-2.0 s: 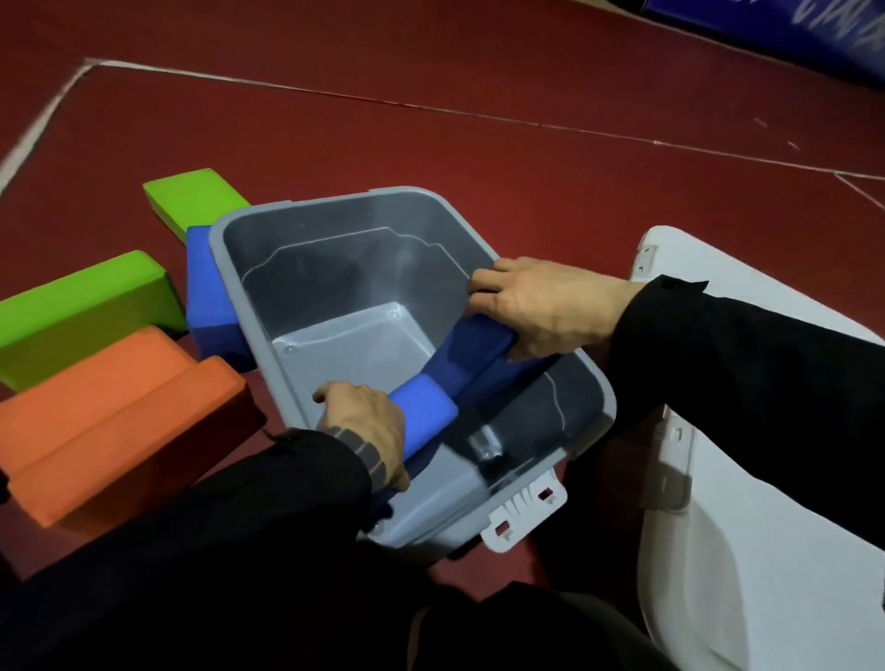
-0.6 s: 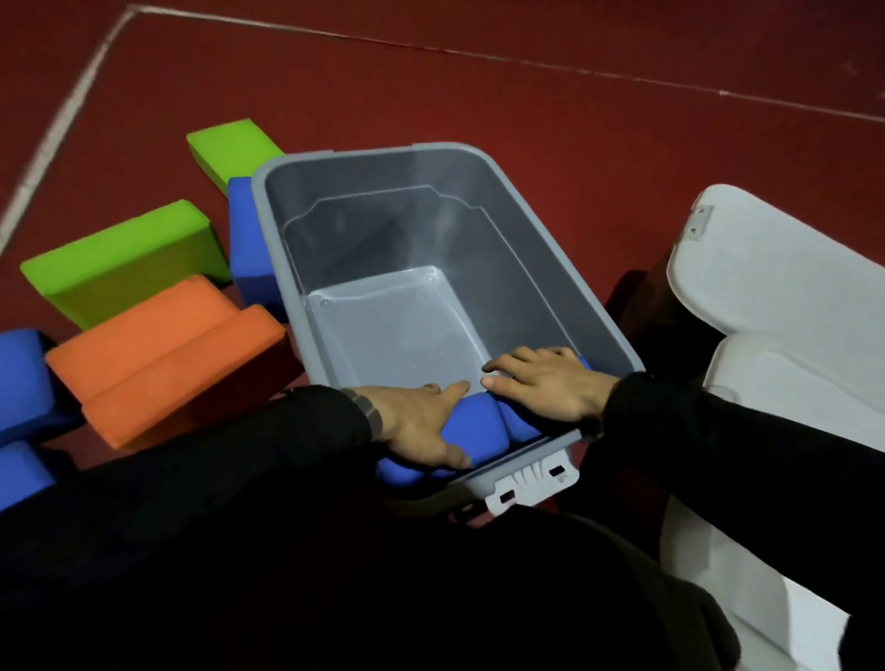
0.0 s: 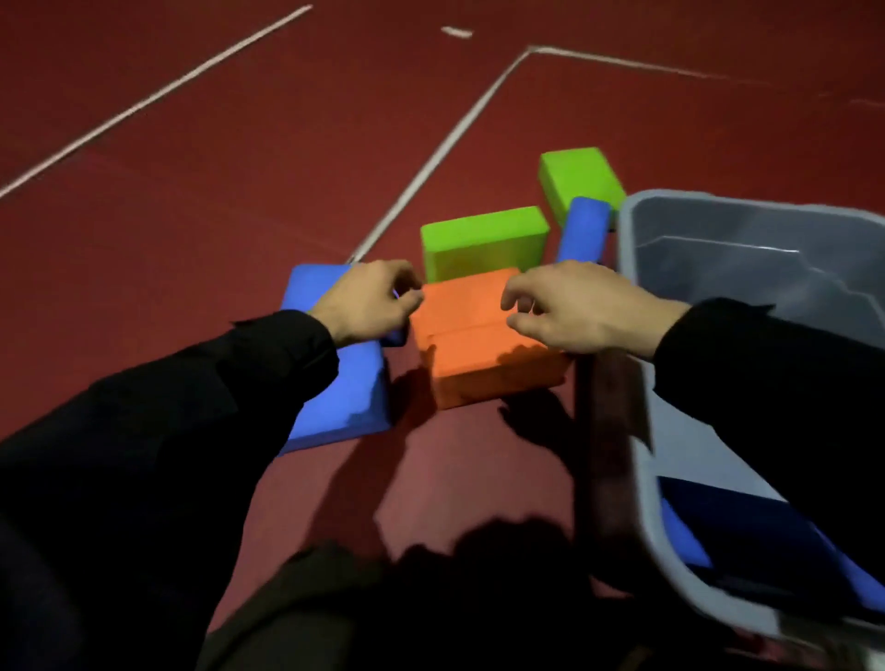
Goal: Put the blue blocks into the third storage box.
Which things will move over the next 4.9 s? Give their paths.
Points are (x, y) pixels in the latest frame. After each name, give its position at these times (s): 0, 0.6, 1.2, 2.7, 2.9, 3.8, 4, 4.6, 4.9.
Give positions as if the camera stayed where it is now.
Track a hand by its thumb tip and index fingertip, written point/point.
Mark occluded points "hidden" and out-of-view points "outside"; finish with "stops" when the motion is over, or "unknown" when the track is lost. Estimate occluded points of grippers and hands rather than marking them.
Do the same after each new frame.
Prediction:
blue foam block: (719, 533) (719, 533) (719, 533) (719, 533) (719, 533) (719, 533) (742, 531) (748, 509) (748, 505)
blue foam block: (843, 567) (843, 567) (843, 567) (843, 567) (843, 567) (843, 567) (843, 567) (835, 559) (822, 550)
blue foam block: (343, 398) (324, 379) (318, 379) outside outside (800, 452) (796, 463) (766, 430) (759, 424)
blue foam block: (321, 291) (321, 291) (326, 273) outside outside outside outside outside outside
left hand: (417, 297)/(415, 294) (377, 433)/(376, 344) (341, 370)/(311, 350) (808, 307)/(819, 134) (833, 469)/outside (787, 507)/(777, 401) (769, 575)/(795, 433) (769, 558)/(795, 425) (757, 548)/(794, 421)
right hand: (508, 319)/(502, 307) (463, 393)/(431, 337) (366, 307)/(372, 265) outside outside outside outside (882, 610)/(877, 425) (867, 603)/(855, 426)

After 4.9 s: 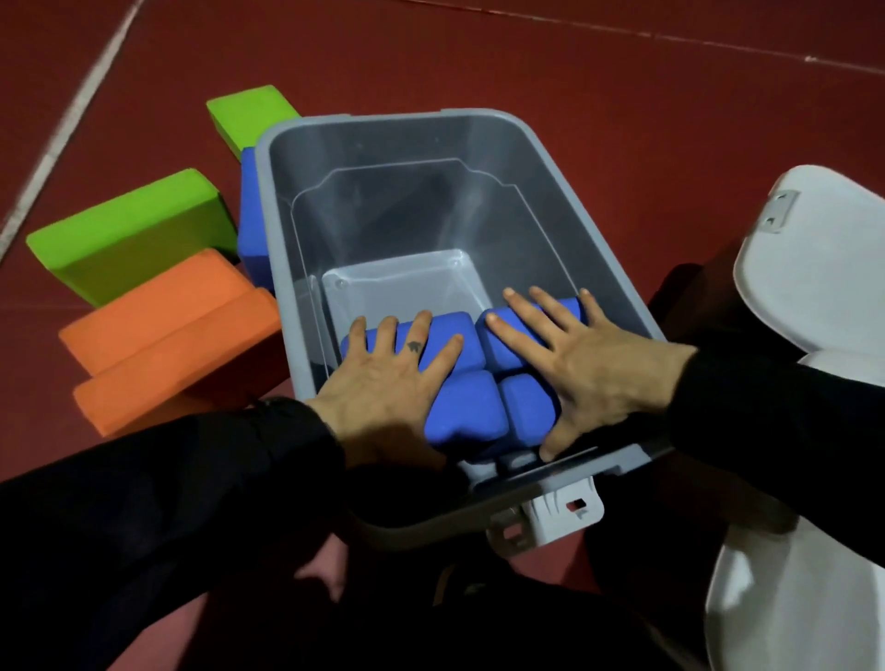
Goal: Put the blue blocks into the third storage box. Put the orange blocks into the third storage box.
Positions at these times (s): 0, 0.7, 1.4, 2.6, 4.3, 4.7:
blue foam block: (460, 411) (426, 399) (412, 411) (422, 428) hidden (411, 411)
blue foam block: (539, 407) (515, 391) (523, 394) (533, 402) hidden hidden
blue foam block: (419, 344) (390, 299) (415, 334) (421, 347) (393, 329) (393, 329)
blue foam block: (530, 332) (490, 297) (506, 307) (512, 328) (500, 297) (500, 297)
orange foam block: (152, 307) (152, 307) (152, 307) (152, 307) (150, 308) (79, 348)
orange foam block: (182, 362) (182, 362) (182, 362) (182, 362) (27, 356) outside
left hand: (459, 454)/(456, 326) (419, 415)/(434, 285) (407, 361)/(411, 301) (447, 384)/(434, 301) (145, 369)/(133, 389) (68, 358)/outside
right hand: (540, 452)/(497, 310) (501, 395)/(455, 270) (483, 375)/(461, 295) (486, 370)/(482, 290) (69, 425)/outside (69, 215)/(68, 99)

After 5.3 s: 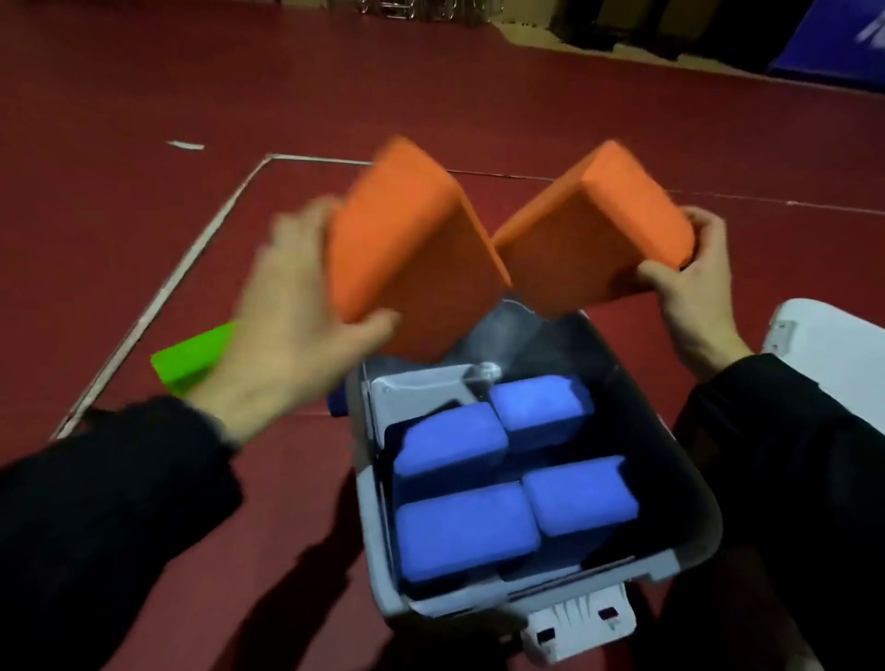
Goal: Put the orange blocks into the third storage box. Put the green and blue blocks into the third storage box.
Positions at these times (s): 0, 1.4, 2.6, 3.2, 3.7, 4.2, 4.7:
blue foam block: (339, 401) (339, 401) (339, 401) (291, 314) (108, 176) (526, 217) (519, 239)
orange foam block: (412, 256) (449, 401) (441, 409) stops
orange foam block: (588, 232) (527, 377) (512, 362) stops
green foam block: (191, 358) (191, 358) (191, 358) (261, 365) (120, 291) (433, 252) (427, 293)
left hand: (408, 326)/(364, 225) (464, 418)/(445, 357) (238, 356)/(215, 328) (205, 403)/(179, 337) (55, 256)/outside (423, 269)/(405, 159) (449, 286)/(431, 203)
right hand: (633, 270)/(670, 215) (486, 394)/(492, 350) (317, 335)/(308, 318) (303, 384)/(316, 345) (207, 231)/(220, 144) (582, 225)/(568, 143) (543, 254)/(503, 200)

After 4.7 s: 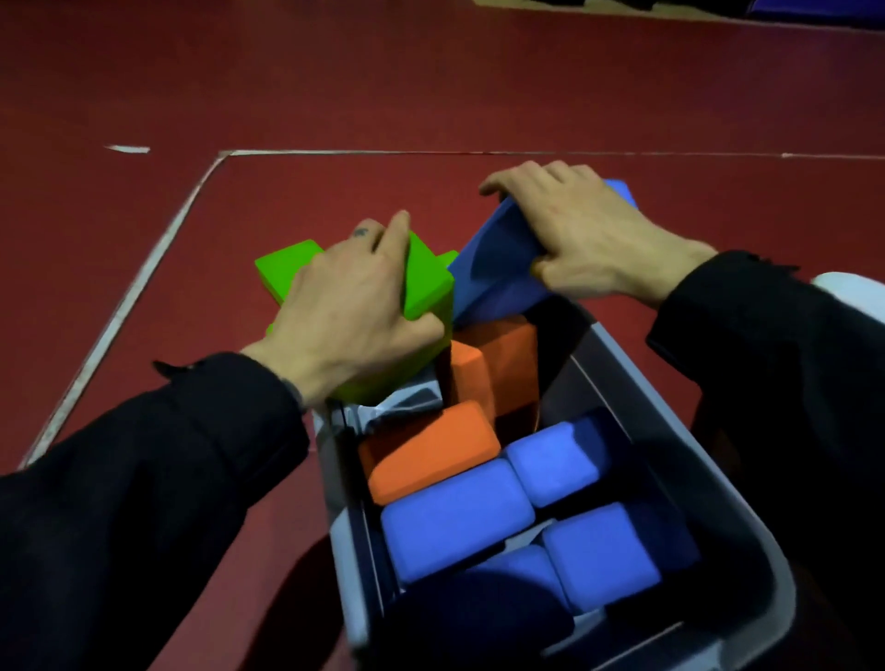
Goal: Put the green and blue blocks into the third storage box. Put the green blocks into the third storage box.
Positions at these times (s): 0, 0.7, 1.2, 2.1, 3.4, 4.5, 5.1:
blue foam block: (519, 256) (514, 332) (485, 351) (479, 355) (458, 335) stops
green foam block: (408, 311) (410, 324) (413, 299) (410, 380) (420, 391) stops
green foam block: (448, 259) (448, 259) (448, 259) (448, 259) (448, 259) (451, 294) (447, 301)
left hand: (432, 318)/(399, 211) (436, 333)/(405, 197) (443, 295)/(415, 185) (468, 381)/(453, 334) (317, 342)/(302, 305) (310, 345)/(313, 296) (314, 346)/(316, 299)
right hand: (547, 264)/(491, 197) (508, 326)/(457, 279) (473, 328)/(454, 296) (471, 344)/(473, 326) (389, 266)/(402, 275) (405, 310)/(391, 297) (415, 291)/(399, 282)

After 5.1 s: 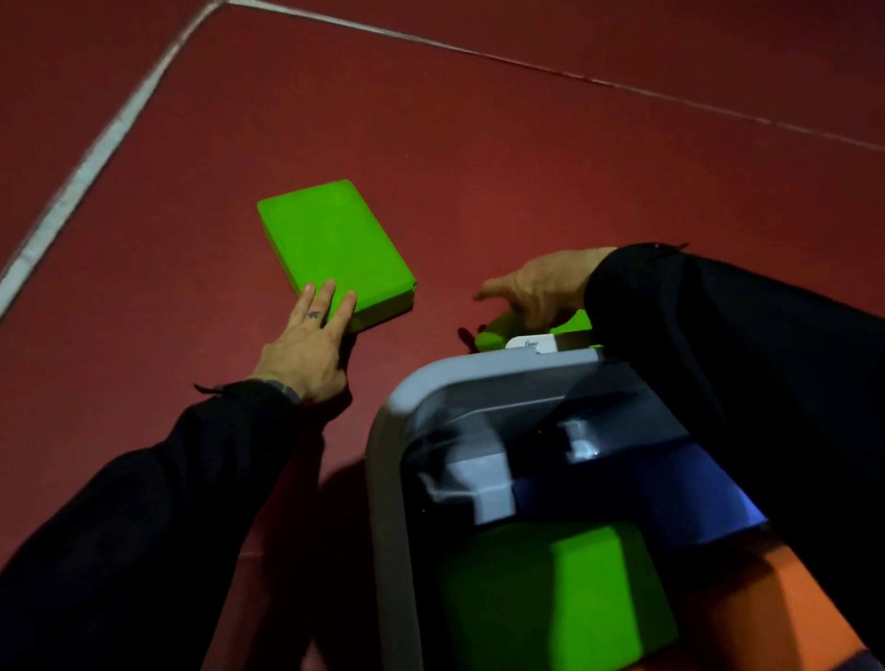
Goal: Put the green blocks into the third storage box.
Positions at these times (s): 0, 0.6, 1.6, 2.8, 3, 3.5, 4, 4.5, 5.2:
green foam block: (336, 252) (334, 247) (152, 379) (632, 545) (598, 524) (584, 499) (567, 476) (587, 503) (565, 509)
green foam block: (539, 328) (485, 222) (518, 157) outside (802, 411) (770, 417) (736, 403) (723, 404) (692, 423)
left hand: (334, 369)/(345, 293) (337, 337)/(338, 298) (131, 358)/outside (733, 621)/(806, 474) (664, 599)/(632, 415) (638, 559)/(587, 443) (638, 521)/(583, 392) (639, 563)/(585, 428) (616, 530)/(560, 445)
right hand: (514, 327)/(482, 296) (500, 260)/(551, 182) (546, 254)/(627, 189) outside outside outside outside/(835, 326) (853, 463)/(847, 322) (747, 427)/(744, 374)

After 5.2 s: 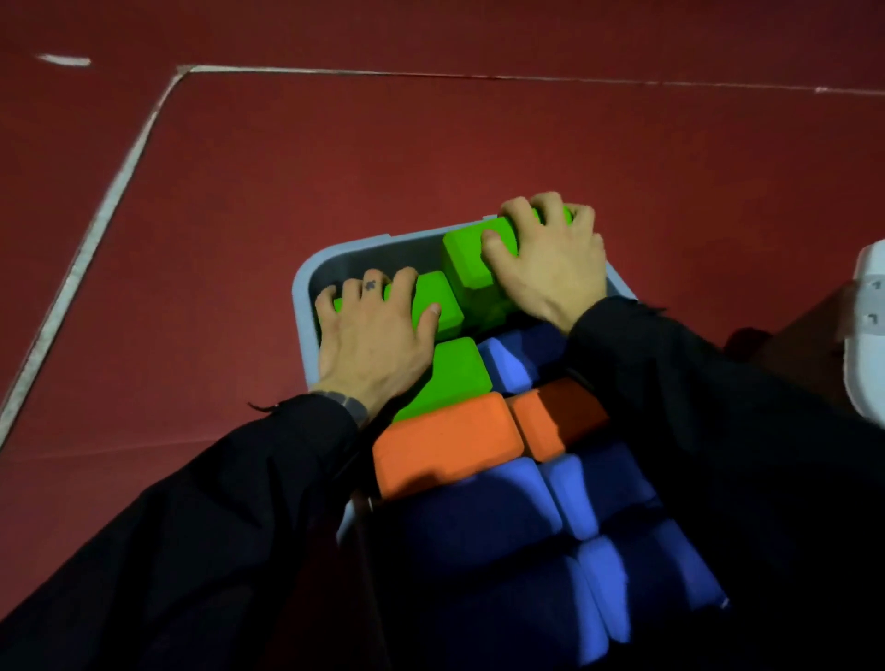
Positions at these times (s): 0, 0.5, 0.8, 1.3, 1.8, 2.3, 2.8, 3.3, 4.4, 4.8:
blue foam block: (505, 616) (505, 616) (505, 616) (505, 616) (505, 616) (505, 616) (505, 616) (505, 616) (558, 645) (536, 613)
blue foam block: (647, 578) (647, 578) (647, 578) (647, 578) (647, 578) (647, 578) (647, 578) (647, 578) (653, 630) (646, 628)
blue foam block: (470, 523) (470, 523) (470, 523) (470, 523) (470, 523) (470, 523) (470, 523) (470, 523) (453, 547) (474, 523)
blue foam block: (597, 487) (597, 487) (597, 487) (597, 487) (597, 487) (597, 487) (597, 487) (597, 487) (641, 551) (630, 546)
green foam block: (408, 307) (409, 305) (410, 305) (398, 324) (404, 326) (419, 338) (427, 328) (423, 325) (415, 357) (415, 357)
green foam block: (498, 266) (497, 284) (486, 268) (503, 299) (509, 284) (514, 283) (516, 292) (514, 320) (540, 331) (540, 331)
left hand: (430, 307)/(406, 279) (437, 300)/(399, 285) (432, 300)/(397, 285) (464, 339)/(418, 274) (481, 348)/(440, 285) (492, 357)/(452, 295) (481, 351)/(432, 291) (477, 345)/(426, 291) outside/(584, 558) outside/(546, 568)
right hand: (485, 238)/(503, 222) (491, 315)/(503, 240) (461, 272)/(475, 222) (506, 326)/(504, 253) (517, 291)/(535, 239) (495, 245)/(500, 214) (479, 322)/(490, 271) (499, 291)/(501, 243) (673, 670)/(642, 515) (672, 670)/(614, 513)

